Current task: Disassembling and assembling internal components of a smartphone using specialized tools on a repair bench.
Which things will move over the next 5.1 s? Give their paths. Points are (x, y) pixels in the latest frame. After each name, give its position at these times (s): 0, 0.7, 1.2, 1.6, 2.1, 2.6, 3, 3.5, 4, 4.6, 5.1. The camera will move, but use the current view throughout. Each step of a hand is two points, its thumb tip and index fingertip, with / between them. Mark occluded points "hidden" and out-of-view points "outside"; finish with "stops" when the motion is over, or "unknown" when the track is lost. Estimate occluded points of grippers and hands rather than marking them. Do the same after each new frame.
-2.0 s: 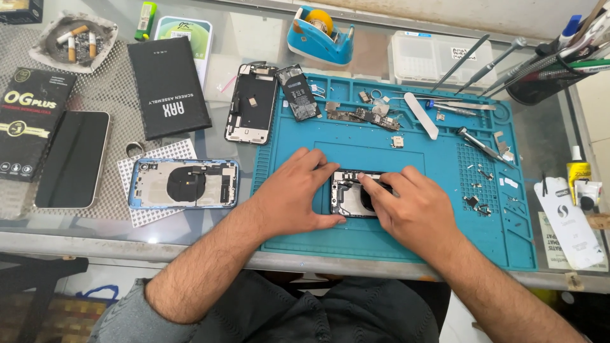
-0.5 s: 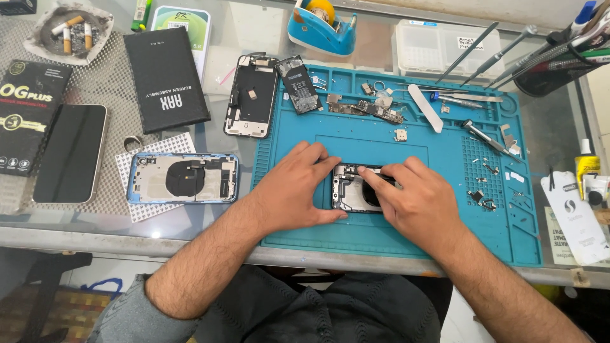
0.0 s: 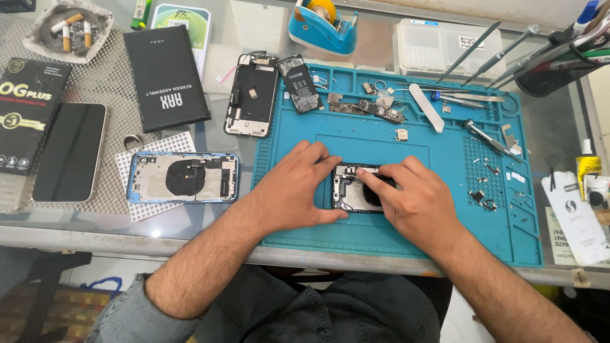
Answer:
black phone housing: (370, 190) (379, 189) (379, 189) (379, 189) (379, 189) (379, 189) (379, 189) (383, 188) (390, 187) (387, 169) (378, 179)
flat metal pry tool: (426, 108) (426, 108) (426, 108) (426, 108) (426, 108) (426, 108) (426, 108) (427, 102) (439, 112) (441, 147) (468, 116)
black tweezers: hidden (371, 156) (342, 120) (341, 124) (355, 127) (467, 111) (458, 103) hidden hidden (477, 112) (477, 112)
small silver metal bracket: (350, 171) (359, 151) (331, 118) stops
left hand: (339, 216)/(339, 162) (343, 219)/(336, 157) (337, 191)/(319, 165) (338, 190)/(319, 165) (337, 194)/(328, 159) (350, 220)/(336, 159) (345, 218)/(338, 162) (339, 215)/(345, 158) (341, 212)/(354, 152) (371, 182)/(375, 134) (388, 159)/(392, 158)
right hand: (380, 181)/(361, 173) (399, 162)/(380, 157) (360, 124)/(351, 123) (355, 128)/(346, 123) (365, 132)/(360, 120) (465, 117)/(457, 107) (472, 109)/(463, 103) (433, 117)/(439, 113) (446, 128)/(445, 115) (412, 146)/(400, 147) (456, 123)/(430, 116)

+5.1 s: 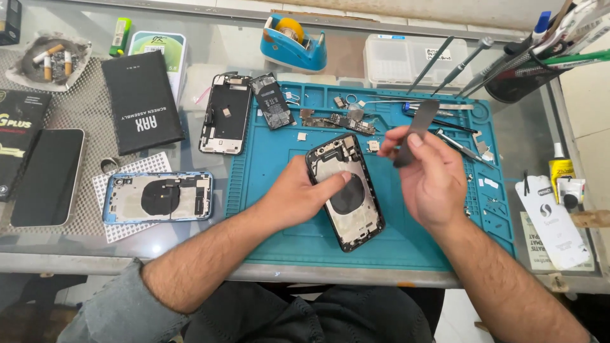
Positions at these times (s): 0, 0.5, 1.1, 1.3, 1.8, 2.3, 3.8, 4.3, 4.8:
black phone housing: (345, 192) (346, 204) (346, 207) (345, 204) (344, 202) (344, 202) (336, 205) stops
flat metal pry tool: (417, 131) (411, 145) (407, 156) (402, 157) (399, 158) (403, 149) (402, 203) (409, 190) (398, 206)
left hand: (349, 174)/(354, 172) (354, 179)/(357, 188) (346, 187)/(351, 193) (348, 183)/(351, 190) (347, 182)/(350, 189) (346, 183)/(349, 190) (338, 198)/(329, 205) stops
right hand: (412, 136)/(390, 130) (387, 146)/(381, 134) (381, 154)/(379, 145) (381, 156)/(377, 147) (377, 157)/(373, 148) (380, 153)/(372, 147) (379, 179)/(372, 177) (382, 177)/(372, 171) (379, 179)/(366, 175)

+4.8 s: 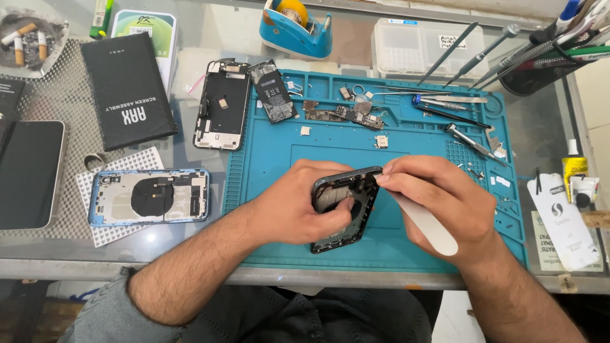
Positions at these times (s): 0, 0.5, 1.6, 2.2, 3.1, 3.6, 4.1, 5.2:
black phone housing: (345, 209) (344, 209) (345, 207) (337, 198) (339, 202) stops
flat metal pry tool: (419, 215) (433, 194) (442, 156) (393, 187) stops
small phone camera module: hidden hidden hidden hidden hidden hidden (365, 163) (378, 154)
left hand: (350, 203)/(338, 210) (347, 204)/(338, 209) (349, 201)/(335, 208) (341, 188)/(371, 170) (342, 194)/(332, 194) (345, 197)/(344, 198) (345, 196)/(359, 202) (348, 186)/(368, 177)
right hand: (395, 183)/(383, 180) (400, 180)/(387, 173) (411, 167)/(399, 161) (406, 208)/(409, 209) (364, 172)/(362, 152) (367, 159)/(367, 154) (368, 163)/(372, 162) (382, 155)/(387, 150)

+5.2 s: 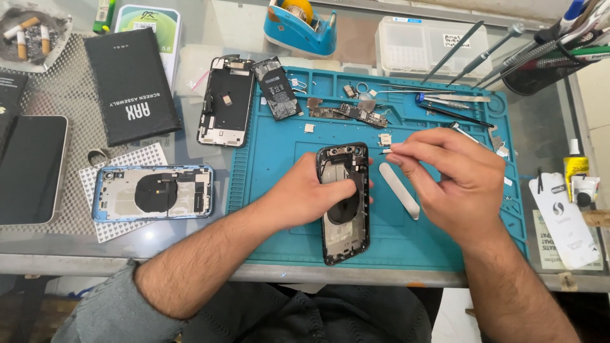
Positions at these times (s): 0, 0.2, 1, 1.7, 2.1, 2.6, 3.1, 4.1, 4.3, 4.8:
black phone housing: (344, 203) (346, 230) (321, 269) (318, 269) (318, 267) (330, 218) (338, 188) stops
small phone camera module: (387, 152) (396, 138) (289, 134) stops
left hand: (355, 184)/(375, 175) (364, 209)/(381, 200) (354, 264)/(354, 257) (350, 267)/(352, 258) (349, 267)/(351, 257) (361, 162)/(382, 201) (319, 116)/(374, 144) (330, 121)/(347, 119) (329, 121)/(369, 137) (336, 124)/(376, 144)
right hand: (389, 152)/(395, 148) (398, 137)/(405, 135) (291, 134)/(282, 132) (291, 141)/(286, 140) (290, 142)/(286, 139) (398, 112)/(389, 112) (378, 167)/(373, 147) (370, 162)/(374, 138) (362, 164)/(378, 135) (377, 161)/(376, 140)

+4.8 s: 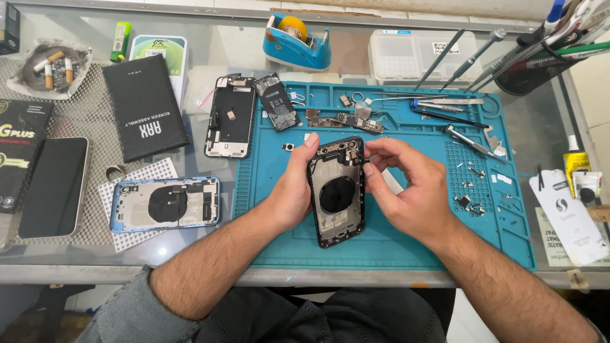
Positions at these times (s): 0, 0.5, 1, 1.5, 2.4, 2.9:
left hand: (327, 132)/(369, 150) (323, 137)/(363, 145) (323, 142)/(363, 156) (333, 144)/(364, 146) (326, 147)/(364, 149) (326, 150)/(367, 154)
right hand: (370, 165)/(368, 146) (359, 168)/(364, 144) (352, 170)/(354, 161) (353, 167)/(357, 165) (359, 168)/(363, 159) (352, 169)/(358, 157)

